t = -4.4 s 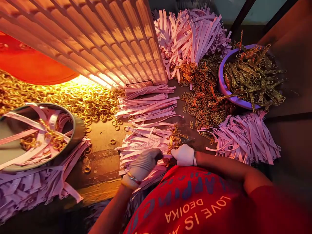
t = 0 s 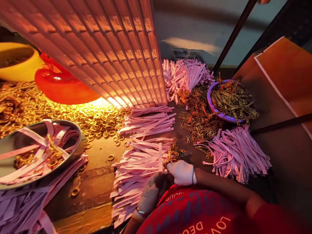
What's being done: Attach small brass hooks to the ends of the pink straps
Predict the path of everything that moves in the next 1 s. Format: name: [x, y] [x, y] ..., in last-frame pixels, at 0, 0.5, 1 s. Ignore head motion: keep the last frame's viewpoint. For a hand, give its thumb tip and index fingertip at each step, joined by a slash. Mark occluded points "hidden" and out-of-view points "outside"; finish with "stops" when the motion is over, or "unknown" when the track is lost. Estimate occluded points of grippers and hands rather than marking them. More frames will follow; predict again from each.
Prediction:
left hand: [168, 174]/[168, 181] [172, 178]/[171, 180] [144, 165]/[144, 163]
right hand: [174, 178]/[170, 171] [174, 182]/[172, 175] [185, 145]/[186, 145]

